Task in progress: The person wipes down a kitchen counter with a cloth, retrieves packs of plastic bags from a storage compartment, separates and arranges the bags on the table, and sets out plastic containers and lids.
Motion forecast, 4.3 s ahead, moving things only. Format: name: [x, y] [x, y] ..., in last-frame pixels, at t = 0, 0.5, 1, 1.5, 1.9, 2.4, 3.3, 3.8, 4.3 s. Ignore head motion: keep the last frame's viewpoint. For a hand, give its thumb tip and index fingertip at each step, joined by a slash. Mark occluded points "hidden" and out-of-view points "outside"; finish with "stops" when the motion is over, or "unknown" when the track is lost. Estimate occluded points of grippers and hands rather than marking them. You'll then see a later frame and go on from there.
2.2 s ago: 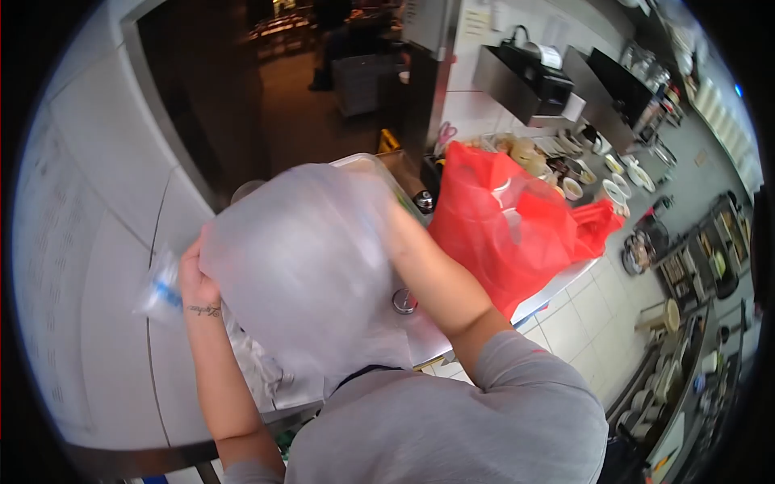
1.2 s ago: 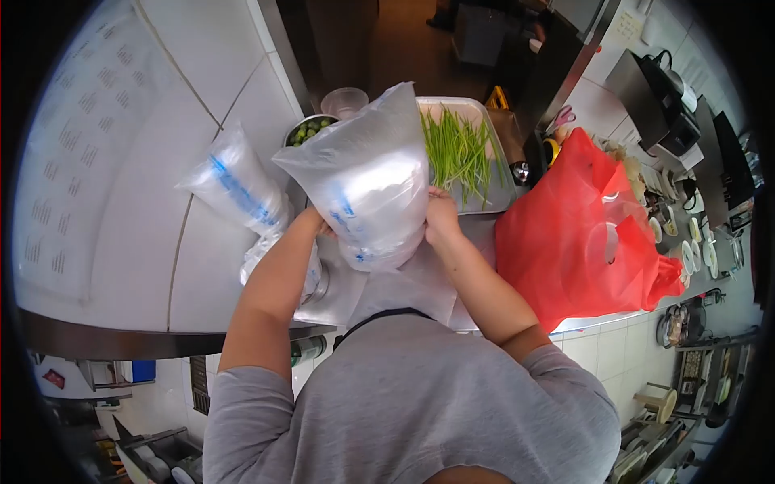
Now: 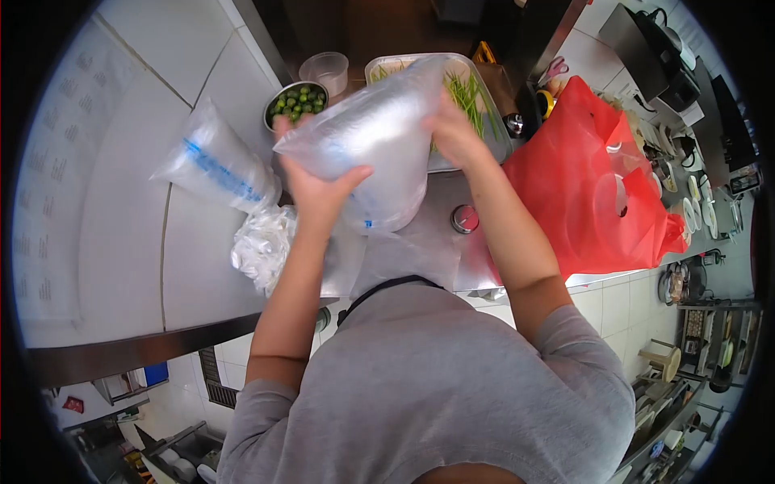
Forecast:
translucent plastic bag with blue print: [369, 145] [370, 163] [370, 163] [370, 163] [370, 163] [370, 163] [370, 163] [370, 163] hidden
translucent plastic bag with blue print: [406, 258] [406, 258] [415, 258] [409, 285] [416, 283] [413, 276] [410, 279] [391, 236] [432, 140]
left hand: [369, 173]/[302, 132] [379, 247]/[368, 229] [393, 288]/[392, 279] [398, 291]/[392, 286] [398, 299]/[392, 295] [376, 291]/[381, 263] [365, 311]/[361, 311] [356, 227]/[362, 216] [299, 145]/[316, 130]
right hand: [410, 132]/[417, 95] [429, 236]/[434, 221] [436, 235]/[434, 233] [427, 300]/[418, 293] [444, 294]/[434, 290] [454, 266]/[451, 256] [447, 284]/[440, 275] [457, 231]/[445, 218] [442, 76]/[426, 76]

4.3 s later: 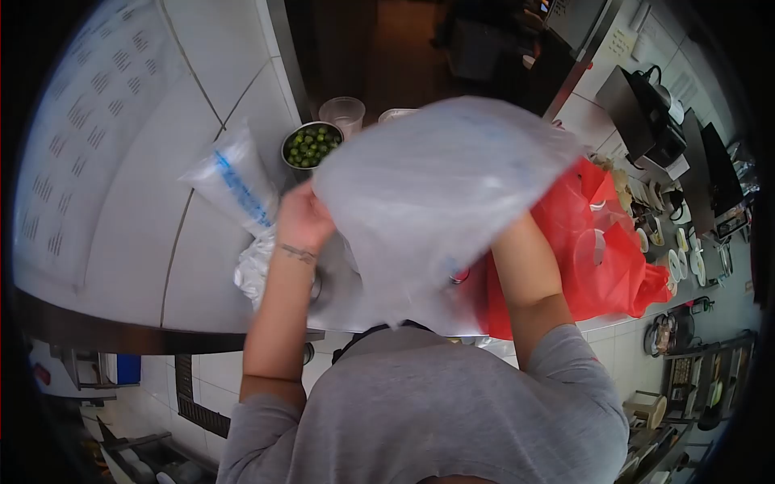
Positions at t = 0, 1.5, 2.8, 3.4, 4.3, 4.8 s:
translucent plastic bag with blue print: [436, 194] [384, 226] [346, 201] [313, 179] stops
left hand: [320, 182]/[338, 172] [382, 261]/[360, 234] [354, 266]/[325, 234] [321, 294]/[325, 282] [579, 367]/[589, 362] [590, 374]/[592, 370]
right hand: [450, 137]/[436, 136] [396, 258]/[400, 226] [356, 237]/[381, 207] [347, 235]/[364, 202] [546, 383]/[548, 377] [545, 405]/[546, 400]

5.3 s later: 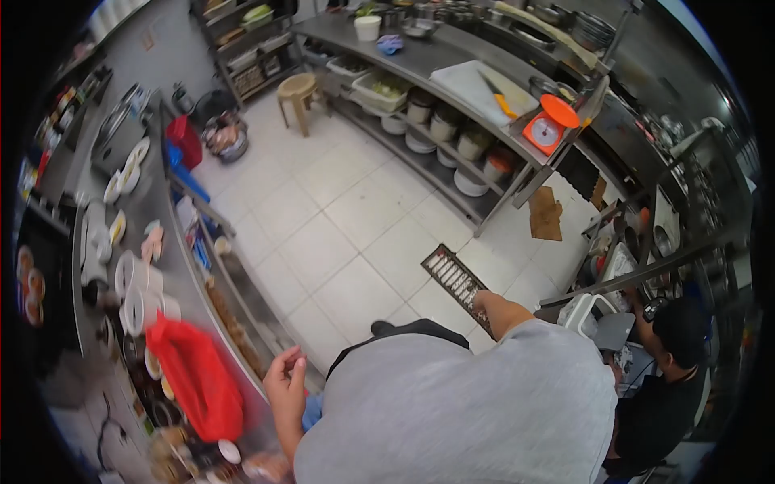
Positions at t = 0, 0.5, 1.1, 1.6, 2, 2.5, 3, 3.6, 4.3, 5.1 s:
clear round plastic lid: outside outside outside outside outside outside outside outside [246, 434] [248, 430]
left hand: [298, 362]/[296, 352] [284, 253]/[287, 248] [274, 243]/[276, 244] [266, 252]/[266, 253] [246, 258]/[248, 265] [322, 321]/[331, 328] [264, 376]/[261, 378] outside [255, 424]/[250, 429] [245, 318]/[238, 323]
right hand: [477, 312]/[475, 307] [388, 268]/[391, 265] [395, 395]/[398, 395] [374, 261]/[378, 259] [339, 211]/[342, 212] [289, 174]/[292, 174] [240, 262]/[241, 267] [252, 407]/[250, 410] [244, 367]/[245, 366] [253, 329]/[259, 332]

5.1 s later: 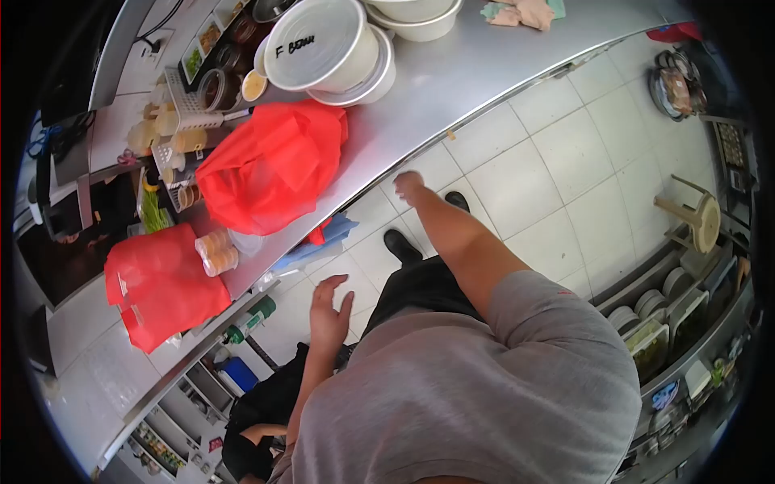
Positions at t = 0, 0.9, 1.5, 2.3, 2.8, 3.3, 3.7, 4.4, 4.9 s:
clear round plastic lid: [246, 240] [246, 240] [246, 240] [246, 240] [246, 240] [229, 233] [235, 243] [236, 235] [250, 231]
clear round plastic lid: hidden hidden [422, 160] [343, 301] [246, 262] [237, 272] [237, 272] [237, 272] [246, 259]
left hand: [351, 295]/[345, 280] [339, 372]/[335, 365] [344, 372]/[340, 365] [291, 315]/[294, 297] [234, 283]/[221, 264] [258, 240]/[246, 234] [258, 261]/[251, 260] [256, 262]/[247, 253] [258, 269]/[239, 265]
right hand: [389, 175]/[388, 178] [388, 215]/[395, 217] [411, 173]/[424, 168] [334, 277]/[338, 282] [354, 265]/[353, 258] [376, 253]/[375, 249] [294, 263]/[299, 255] [262, 246]/[267, 243] [413, 174]/[420, 171]

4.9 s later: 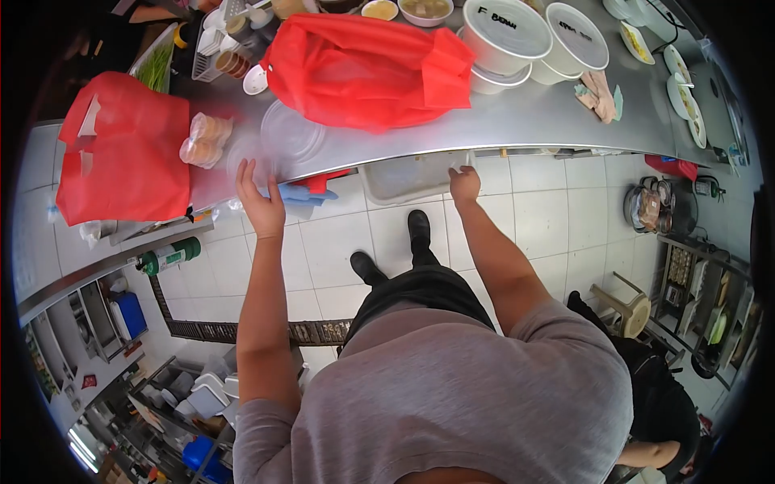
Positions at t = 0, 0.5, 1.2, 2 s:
clear round plastic lid: hidden hidden [447, 163] [271, 164]
left hand: [272, 176]/[255, 159] [389, 224]/[391, 211] unknown
right hand: [446, 170]/[451, 170] [445, 180]/[446, 186] [439, 175]/[436, 171] [400, 185]/[403, 181]

